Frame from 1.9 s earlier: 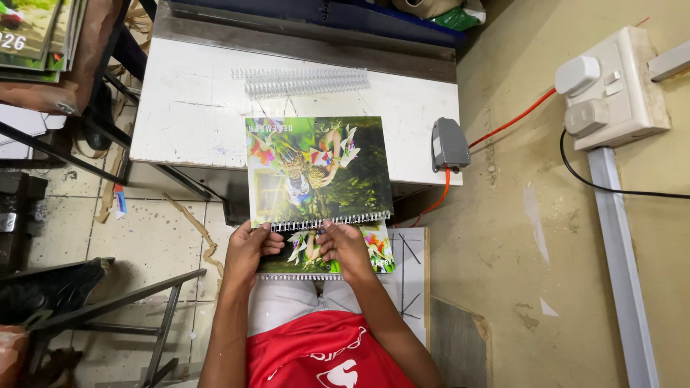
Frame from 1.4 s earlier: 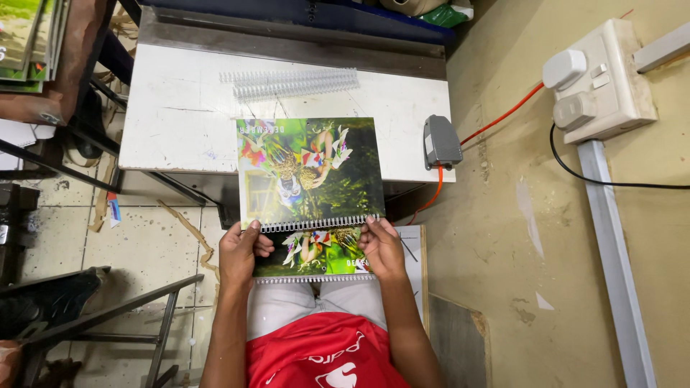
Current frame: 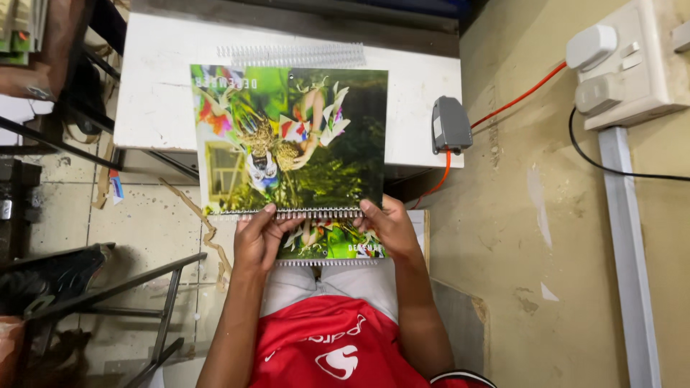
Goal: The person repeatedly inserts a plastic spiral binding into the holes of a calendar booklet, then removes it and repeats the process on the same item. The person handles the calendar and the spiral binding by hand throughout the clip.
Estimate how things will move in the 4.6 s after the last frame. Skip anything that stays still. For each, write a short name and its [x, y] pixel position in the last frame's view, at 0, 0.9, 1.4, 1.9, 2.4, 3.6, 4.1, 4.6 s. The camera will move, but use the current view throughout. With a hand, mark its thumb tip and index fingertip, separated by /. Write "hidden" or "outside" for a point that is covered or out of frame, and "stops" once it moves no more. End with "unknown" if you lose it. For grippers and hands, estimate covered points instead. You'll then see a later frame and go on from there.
spiral-bound bird calendar: [291, 142] [313, 218] [308, 227] [307, 230] [306, 233] [344, 237] stops
bird calendar booklet: [9, 24] [9, 24] [9, 24] outside outside [238, 230] [266, 264] [275, 272]
white spiral binding: [307, 213] [306, 263] [286, 286] [281, 290] [277, 293] outside stops
left hand: [271, 209]/[265, 225] [254, 248]/[263, 244] [227, 234]/[235, 237] [27, 23]/outside [11, 37]/outside [189, 251]/[168, 243] [222, 251]/[213, 226] [232, 255]/[227, 227]
right hand: [363, 202]/[358, 208] [380, 251]/[387, 270] [377, 253]/[388, 282] unknown

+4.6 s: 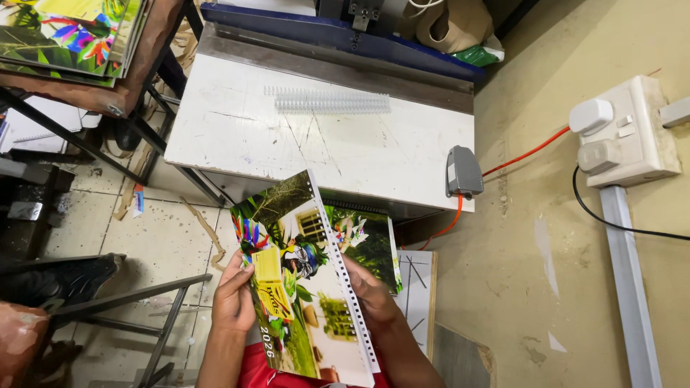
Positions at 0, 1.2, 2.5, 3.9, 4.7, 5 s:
bird calendar booklet: [302, 280] [327, 247] [319, 258] [353, 145] [348, 140] [346, 172]
left hand: [253, 268]/[250, 243] [269, 230]/[268, 220] [265, 265]/[266, 242] [296, 160]/[284, 145] [291, 167]/[280, 155] [302, 212]/[288, 201]
right hand: [353, 278]/[333, 256] [382, 251]/[377, 235] [361, 320]/[338, 290] [392, 171]/[402, 155] [387, 175]/[394, 161] [392, 204]/[406, 185]

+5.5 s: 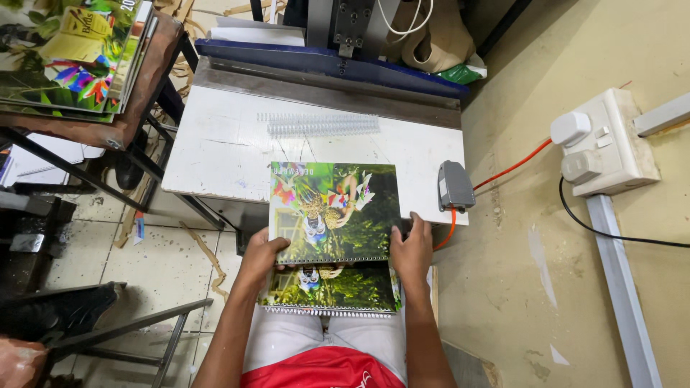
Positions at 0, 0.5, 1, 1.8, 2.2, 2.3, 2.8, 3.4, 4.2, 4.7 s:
white spiral binding: hidden hidden hidden [297, 20] [307, 97] [294, 91] [268, 79] [271, 86] [349, 256] [350, 257]
left hand: [290, 242]/[290, 236] [281, 240]/[282, 232] [281, 242]/[282, 232] [280, 240]/[283, 229] [280, 242]/[283, 231] [279, 242]/[283, 231] [277, 242]/[281, 230] [281, 242]/[285, 232] [284, 265]/[291, 268] [295, 272]/[298, 271]
right hand: [396, 225]/[409, 213] [325, 152]/[322, 146] [325, 156]/[322, 146] [331, 45]/[325, 24] [335, 126]/[331, 108] [345, 130]/[344, 114] [319, 113]/[317, 100] [300, 97]/[298, 91] [329, 263]/[341, 263] [340, 258]/[342, 272]

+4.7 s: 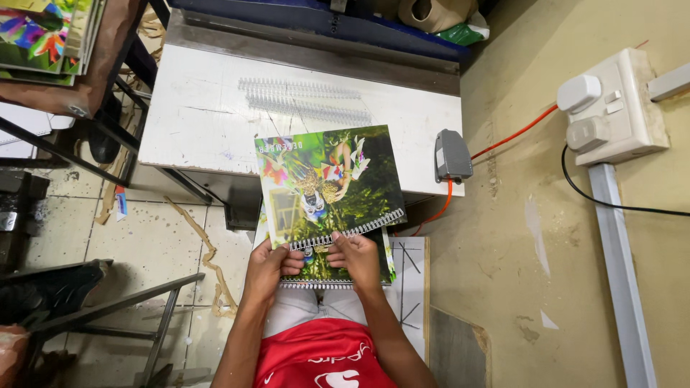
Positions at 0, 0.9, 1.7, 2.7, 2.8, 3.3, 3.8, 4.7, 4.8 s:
bird calendar booklet: [329, 185] [328, 181] [324, 180] [310, 280] [321, 279] [337, 268] [354, 241] stops
bird calendar booklet: [38, 30] [38, 30] [38, 30] [38, 30] [38, 30] [38, 30] [38, 30] [87, 75] [143, 125]
white spiral binding: [345, 231] [325, 234] [322, 231] [254, 278] [264, 275] [308, 218] [320, 218] stops
left hand: [288, 247]/[291, 245] [261, 228]/[263, 229] [265, 223]/[259, 225] [254, 269]/[257, 247] [266, 263]/[272, 246] [266, 237]/[270, 229] [83, 85]/[44, 63] [152, 140]/[133, 153] [208, 208]/[192, 214]
right hand: [335, 232]/[337, 245] [373, 233]/[373, 240] [377, 230]/[371, 230] [345, 268]/[340, 258] [356, 271]/[351, 260] [362, 303]/[365, 307] [336, 300]/[324, 303] [296, 220]/[276, 221] [270, 183]/[249, 177]

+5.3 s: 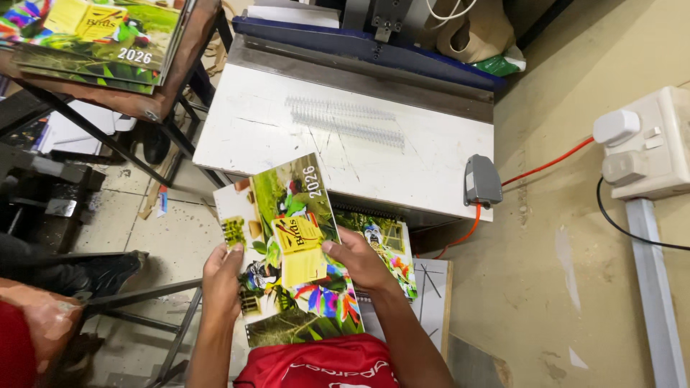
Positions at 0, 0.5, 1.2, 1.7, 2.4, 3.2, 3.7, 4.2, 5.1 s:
bird calendar booklet: [289, 253] [302, 265] [318, 267] [317, 266] [329, 262] [327, 269] [369, 299] [382, 171] [374, 157]
left hand: [242, 246]/[234, 239] [263, 256]/[256, 248] [281, 254]/[284, 251] [275, 259]/[275, 253] [278, 259]/[264, 249] [274, 250]/[279, 242] [364, 290]/[372, 293] [295, 178]/[304, 159] [315, 165]/[310, 152]
right hand: [327, 243]/[331, 225] [344, 269]/[329, 244] [359, 261]/[338, 248] [352, 266]/[331, 251] [423, 265]/[414, 261] [373, 264]/[379, 243] [393, 259]/[394, 220] [440, 204]/[443, 197] [417, 184]/[426, 167]

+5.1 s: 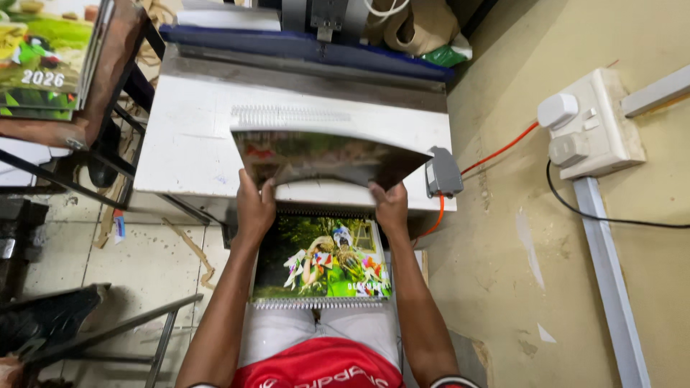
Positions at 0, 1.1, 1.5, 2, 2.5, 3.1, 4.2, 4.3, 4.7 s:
bird calendar booklet: [327, 160] [316, 211] [318, 212] [320, 213] [322, 212] stops
white spiral binding: hidden hidden hidden [381, 97] [414, 106] [340, 253] [341, 257] stops
white spiral binding: hidden [273, 87] [288, 21] [341, 88] stops
left hand: [265, 175]/[259, 162] [264, 236]/[271, 234] [264, 235]/[273, 231] [267, 238]/[275, 236] [270, 237]/[276, 236] [260, 255]/[277, 265] [277, 268]/[279, 266] [278, 269]/[281, 265] [283, 274]/[287, 268]
right hand: [376, 181]/[384, 162] [300, 97]/[295, 85] [333, 48]/[322, 34] [349, 110]/[347, 99] [404, 122]/[408, 112] [355, 252]/[359, 250] [360, 253]/[365, 253] [360, 254]/[365, 254] [358, 259]/[357, 267]

